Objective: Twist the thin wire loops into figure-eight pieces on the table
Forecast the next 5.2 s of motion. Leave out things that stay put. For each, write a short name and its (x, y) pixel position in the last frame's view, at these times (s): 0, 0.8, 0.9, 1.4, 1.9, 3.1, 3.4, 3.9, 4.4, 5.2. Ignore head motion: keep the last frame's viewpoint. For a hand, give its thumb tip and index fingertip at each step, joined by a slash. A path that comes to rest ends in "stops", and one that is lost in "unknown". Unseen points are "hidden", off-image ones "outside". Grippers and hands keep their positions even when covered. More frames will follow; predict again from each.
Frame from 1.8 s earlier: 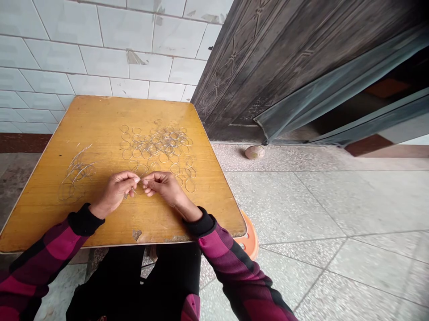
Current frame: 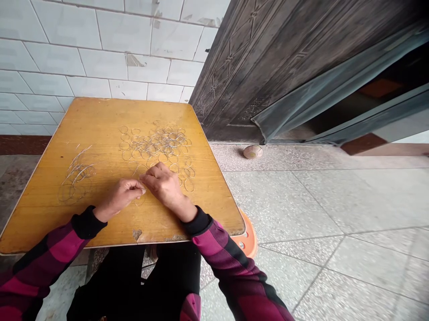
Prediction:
thin silver wire piece: (143, 185) (140, 182) (138, 181) (131, 182) (132, 181) (136, 179) stops
left hand: (144, 191)/(142, 196) (137, 181)/(135, 186) (135, 179)/(132, 182) (133, 176)/(128, 180) (133, 174)/(128, 178) (135, 176)/(137, 174) (135, 177)/(137, 175) (134, 175)/(136, 175) (131, 173)/(132, 173) (132, 182)/(137, 173)
right hand: (143, 179)/(141, 181) (143, 173)/(144, 177) (139, 179)/(140, 183) (129, 193)/(130, 194) (133, 188)/(133, 187) (138, 182)/(139, 183) stops

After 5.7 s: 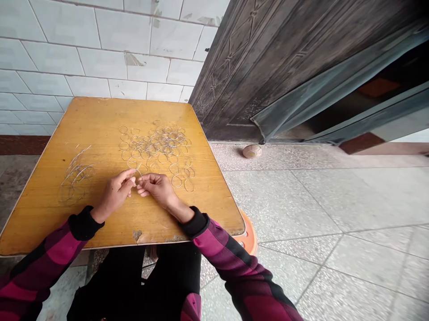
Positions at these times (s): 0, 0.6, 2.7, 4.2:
thin silver wire piece: hidden hidden (70, 194) (70, 179)
left hand: (133, 179)/(137, 172) (131, 174)/(132, 172) (64, 194)/(56, 202) (61, 180)/(56, 176)
right hand: (137, 182)/(138, 182) (145, 180)/(147, 178) (142, 188)/(136, 190) (124, 197)/(120, 199)

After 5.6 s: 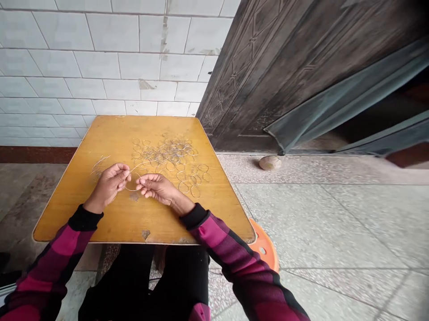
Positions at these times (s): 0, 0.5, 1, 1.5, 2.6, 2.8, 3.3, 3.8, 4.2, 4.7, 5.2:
thin silver wire piece: (129, 177) (143, 180) (141, 180) (143, 182) (144, 186) (145, 189) (138, 191) (138, 193) (139, 181) (140, 179) (144, 178)
left hand: (131, 172)/(128, 171) (139, 180)/(140, 181) (139, 177)/(139, 181) (141, 182)/(136, 191) (141, 179)/(139, 179) (142, 180)/(141, 178) (135, 182)/(137, 178) (135, 179)/(135, 176) (136, 174)/(134, 176) (137, 176)/(136, 176) (141, 181)/(141, 176)
right hand: (140, 180)/(137, 181) (149, 175)/(146, 178) (145, 179)/(143, 181) (145, 180)/(143, 179) (144, 185)/(138, 179) (144, 185)/(139, 180) (141, 190)/(135, 186) (141, 191)/(133, 187) (143, 189)/(137, 187) (146, 180)/(143, 185) (151, 182)/(147, 166)

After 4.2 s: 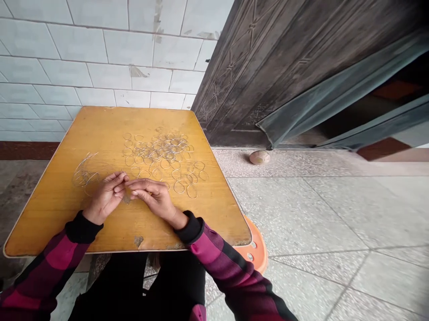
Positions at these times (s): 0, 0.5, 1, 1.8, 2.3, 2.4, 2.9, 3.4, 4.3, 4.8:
thin silver wire piece: (128, 184) (129, 182) (135, 179) (135, 180) (136, 182) (136, 182) (133, 185) (131, 183) (131, 178) (139, 177)
left hand: (126, 175)/(122, 177) (126, 178)/(125, 178) (131, 182)/(131, 177) (132, 186)/(135, 181) (132, 186)/(137, 185) (132, 186)/(137, 186) (127, 183)/(130, 184) (129, 183)/(131, 185) (129, 178)/(129, 181) (136, 193)/(140, 185)
right hand: (133, 193)/(126, 191) (136, 183)/(133, 188) (142, 183)/(139, 165) (140, 186)/(135, 180) (140, 188)/(137, 185) (140, 188)/(136, 186) (135, 183)/(136, 186) (135, 183)/(131, 184) (133, 178)/(133, 181) (145, 170)/(146, 173)

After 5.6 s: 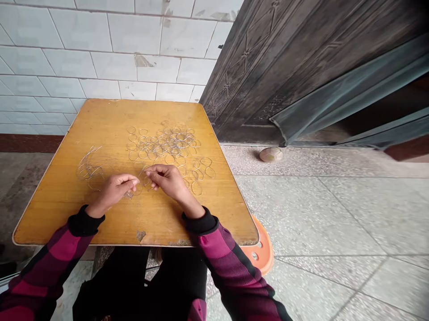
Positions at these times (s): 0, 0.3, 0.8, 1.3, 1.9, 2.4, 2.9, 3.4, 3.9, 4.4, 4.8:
thin silver wire piece: (142, 176) (142, 177) (142, 178) (141, 182) (129, 177) (130, 179) (130, 178) (139, 181) (139, 178) (130, 179) (135, 180)
left hand: (136, 180)/(136, 189) (139, 184)/(138, 189) (140, 186)/(139, 192) (141, 189)/(138, 196) (127, 171)/(127, 175) (132, 174)/(130, 177) (131, 174)/(129, 181) (140, 185)/(136, 193) (140, 183)/(137, 190) (133, 175)/(132, 180) (133, 174)/(134, 173)
right hand: (145, 173)/(143, 175) (145, 175)/(143, 177) (145, 177)/(143, 180) (143, 180)/(142, 182) (131, 183)/(129, 183) (133, 181)/(132, 184) (132, 182)/(132, 184) (139, 172)/(138, 176) (142, 169)/(140, 174) (131, 180)/(132, 186) (136, 178)/(139, 183)

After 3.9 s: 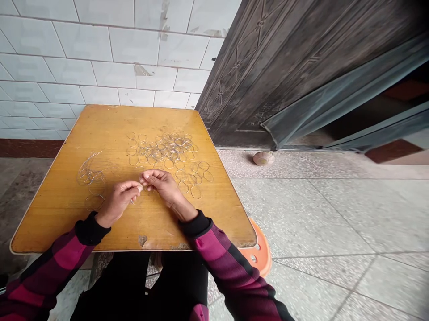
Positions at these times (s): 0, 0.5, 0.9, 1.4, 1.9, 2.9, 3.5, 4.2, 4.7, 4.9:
thin silver wire piece: (141, 183) (132, 184) (136, 185) (143, 184) (143, 183) (140, 178) stops
left hand: (141, 188)/(139, 195) (135, 179)/(134, 185) (135, 179)/(135, 178) (129, 180)/(134, 175) (127, 179)/(132, 175) (128, 182)/(134, 181) (133, 183)/(138, 182) (135, 185)/(141, 184) (130, 179)/(131, 173) (131, 180)/(134, 175)
right hand: (144, 174)/(142, 178) (134, 185)/(133, 190) (138, 183)/(140, 188) (147, 180)/(144, 182) (147, 180)/(145, 184) (139, 187)/(139, 189) (139, 184)/(139, 189) (142, 181)/(141, 188) stops

